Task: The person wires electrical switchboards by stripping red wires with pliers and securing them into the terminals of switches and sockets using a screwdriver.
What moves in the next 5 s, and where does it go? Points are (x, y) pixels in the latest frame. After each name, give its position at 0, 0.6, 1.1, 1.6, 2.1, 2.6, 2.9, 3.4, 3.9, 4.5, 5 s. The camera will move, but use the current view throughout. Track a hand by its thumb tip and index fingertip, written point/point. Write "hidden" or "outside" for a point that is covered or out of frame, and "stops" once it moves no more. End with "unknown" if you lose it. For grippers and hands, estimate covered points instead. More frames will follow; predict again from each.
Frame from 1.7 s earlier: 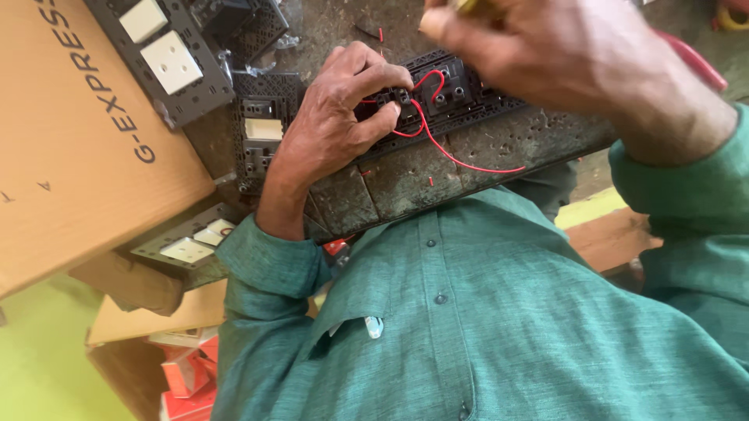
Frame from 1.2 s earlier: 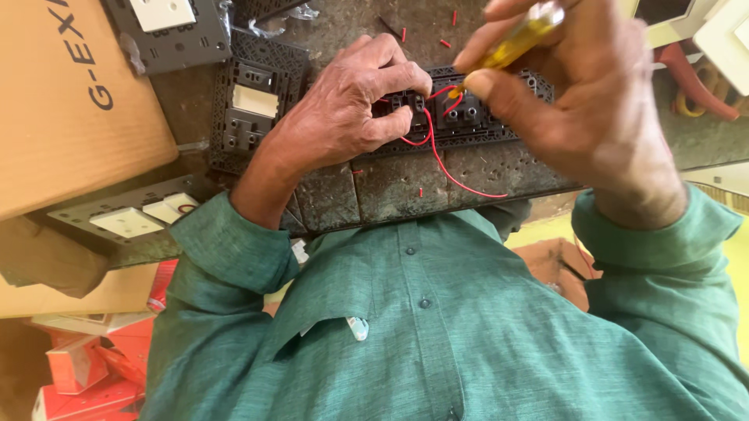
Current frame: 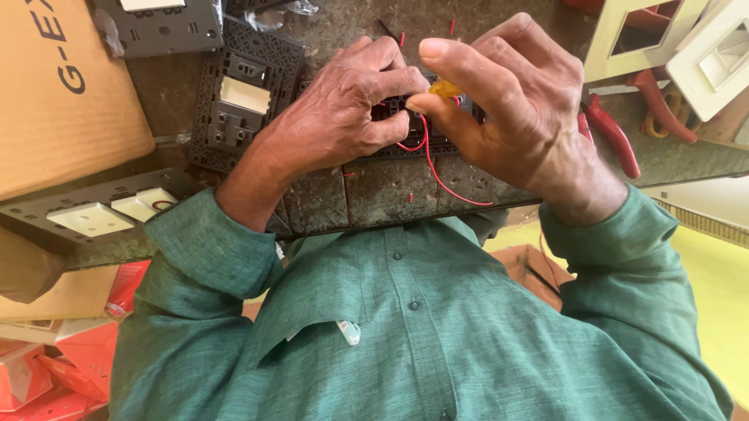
yellow screwdriver: (442, 90) (435, 100) (418, 102) (425, 102) (419, 99) (424, 97) (421, 97) (425, 90) hidden hidden (581, 103)
left hand: (404, 118)/(417, 93) (403, 123)/(409, 97) (402, 125)/(412, 97) (402, 124)/(409, 99) (402, 126)/(407, 97) (400, 122)/(405, 95) (401, 123)/(409, 91) (398, 118)/(408, 91) (401, 108)/(391, 87) (404, 102)/(416, 73) (403, 141)/(421, 72)
right hand: (420, 106)/(439, 44) (424, 111)/(433, 55) (405, 111)/(421, 52) (409, 114)/(422, 61) (406, 108)/(416, 50) (416, 106)/(423, 52) (405, 103)/(413, 53) (414, 97)/(423, 45) (459, 84)/(471, 62) (462, 76)/(498, 61) (554, 104)/(578, 85)

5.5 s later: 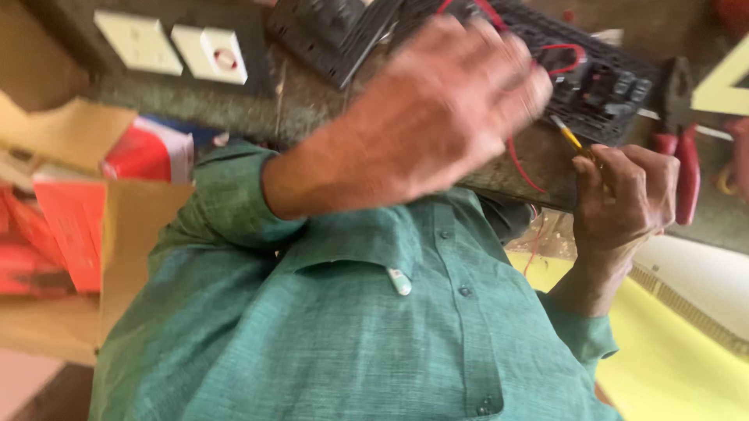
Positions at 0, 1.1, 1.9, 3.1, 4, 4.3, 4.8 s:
yellow screwdriver: (592, 160) hidden (584, 144) stops
red-handled pliers: (676, 138) (676, 138) (676, 138) (676, 138) outside outside (523, 161)
thin black wire: hidden hidden hidden hidden (524, 129) (525, 141) (493, 118)
right hand: (584, 158)/(602, 152) (505, 218)/(520, 209) (570, 267)/(566, 256) (738, 148)/(743, 172) (713, 203)/outside (687, 275)/(693, 221) (499, 205)/(483, 178)

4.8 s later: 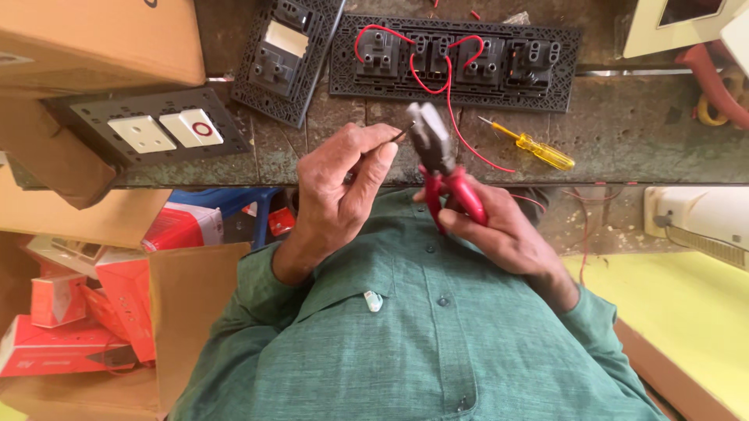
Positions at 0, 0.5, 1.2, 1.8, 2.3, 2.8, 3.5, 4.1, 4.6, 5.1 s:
yellow screwdriver: (530, 145) (530, 145) (530, 145) (530, 145) (530, 145) (530, 145) (530, 145) (530, 145) (530, 145) (499, 161)
red-handled pliers: (442, 170) (427, 166) (417, 172) (419, 174) (418, 170) (411, 204) (618, 151) (665, 105) outside outside
thin black wire: (396, 138) (387, 144) (380, 153) (370, 149) hidden hidden hidden (397, 112) (430, 116) hidden
left hand: (388, 146)/(391, 132) (384, 149)/(387, 138) (382, 159)/(388, 151) (378, 155)/(377, 154) (380, 163)/(376, 159) (375, 161)/(371, 175) (393, 163)/(395, 154) (397, 126)/(401, 113) (423, 125)/(431, 107) (449, 153)/(463, 132)
right hand: (444, 217)/(426, 195) (426, 211)/(419, 182) (427, 203)/(433, 148) (428, 200)/(434, 147) (429, 203)/(436, 150) (423, 226)/(405, 207) (582, 184)/(592, 166) (614, 145)/(670, 119) (553, 145)/(571, 121) (526, 179)/(543, 155)

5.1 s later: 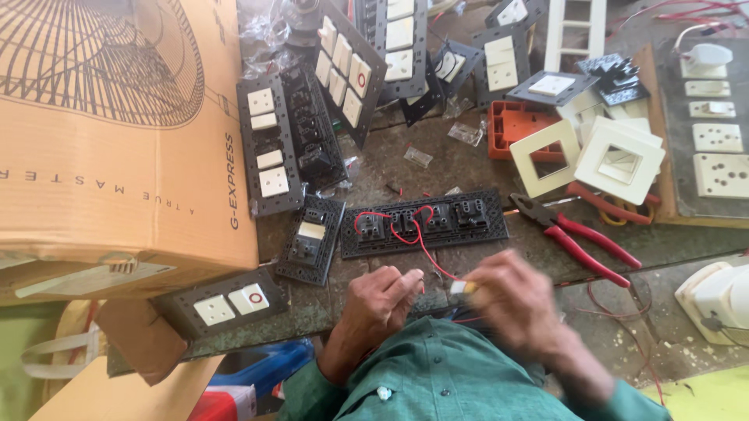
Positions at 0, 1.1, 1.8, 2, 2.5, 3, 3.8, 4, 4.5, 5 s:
yellow screwdriver: (466, 287) (470, 303) (441, 334) (432, 336) (442, 327) (464, 359) (473, 329) (480, 345) (459, 368) (464, 338)
thin black wire: hidden hidden (431, 302) (427, 300) hidden hidden hidden (463, 321) (453, 330) (447, 319)
left hand: (419, 289)/(420, 274) (428, 294)/(436, 285) (425, 305)/(423, 295) (423, 303)/(422, 292) (420, 304)/(428, 298) (443, 307)/(442, 302) (449, 329)/(459, 320) (454, 329)/(459, 321) (446, 336)/(450, 327) (428, 332)/(446, 322)
right hand: (474, 292)/(475, 274) (443, 293)/(447, 300) (434, 316)/(443, 299) (436, 309)/(439, 295) (441, 307)/(457, 317) (466, 322)/(463, 297) (454, 318)/(472, 335) (463, 329)/(477, 328) (457, 340)/(459, 328) (453, 328)/(460, 331)

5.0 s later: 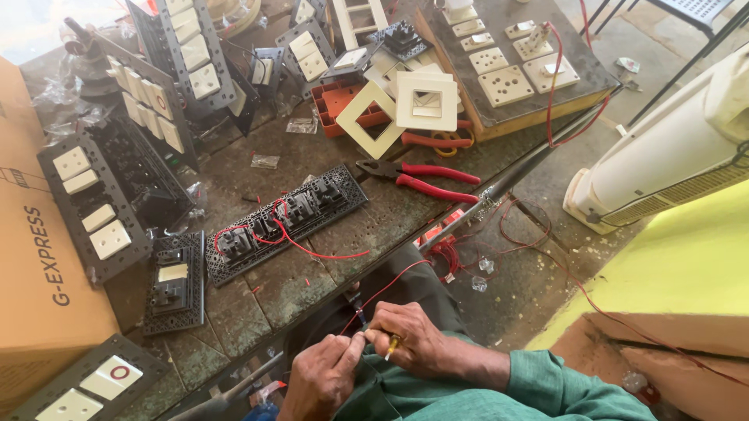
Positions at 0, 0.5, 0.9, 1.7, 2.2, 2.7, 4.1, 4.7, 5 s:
yellow screwdriver: (394, 343) (394, 349) (371, 342) (370, 331) (381, 304) (378, 327) (378, 314) (379, 326) (378, 319)
thin black wire: (364, 332) (356, 324) (338, 317) (334, 305) (340, 305) (337, 302) (336, 296) (339, 311) (337, 308)
left hand: (354, 355)/(362, 335) (353, 338)/(352, 323) (337, 333)/(338, 316) (335, 323)/(333, 308) (330, 323)/(330, 308) (335, 319)/(330, 304) (334, 308)/(325, 298) (336, 323)/(329, 314) (331, 325)/(324, 311)
right hand: (371, 339)/(381, 337) (368, 330)/(365, 317) (349, 322)/(339, 308) (344, 308)/(336, 295) (351, 306)/(355, 307) (347, 298)/(341, 290) (354, 289)/(338, 286) (358, 306)/(340, 302) (358, 302)/(341, 296)

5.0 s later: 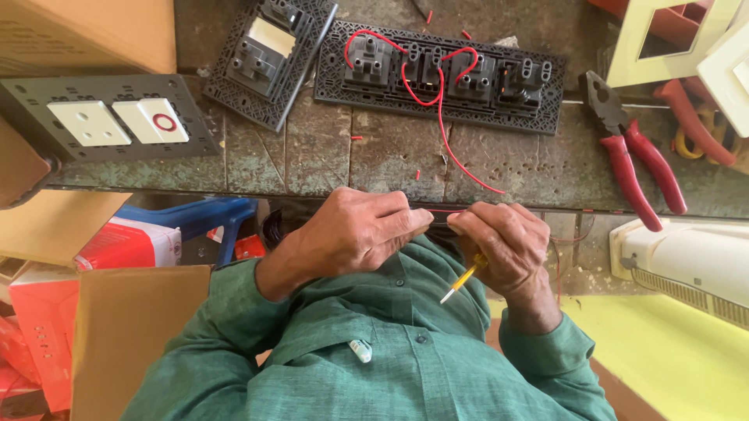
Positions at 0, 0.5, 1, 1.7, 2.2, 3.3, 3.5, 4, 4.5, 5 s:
yellow screwdriver: (469, 272) (494, 255) (474, 143) (499, 3) (482, 15) (392, 20) (407, 15) hidden hidden hidden
thin black wire: (438, 221) (423, 195) (419, 101) (370, 36) (370, 36) (370, 32) hidden hidden hidden hidden
left hand: (420, 236)/(429, 219) (410, 221)/(432, 200) (389, 118)/(403, 96) (362, 52)/(357, 41) (358, 49)/(352, 44) (359, 42)/(347, 38) (375, 40)/(366, 35) (373, 10)/(374, 10) outside outside
right hand: (454, 225)/(453, 214) (460, 200)/(467, 198) (442, 107)/(449, 78) (491, 11)/outside (455, 34)/outside (364, 40)/outside (403, 23)/outside (389, 24)/outside (401, 39)/outside (378, 23)/outside

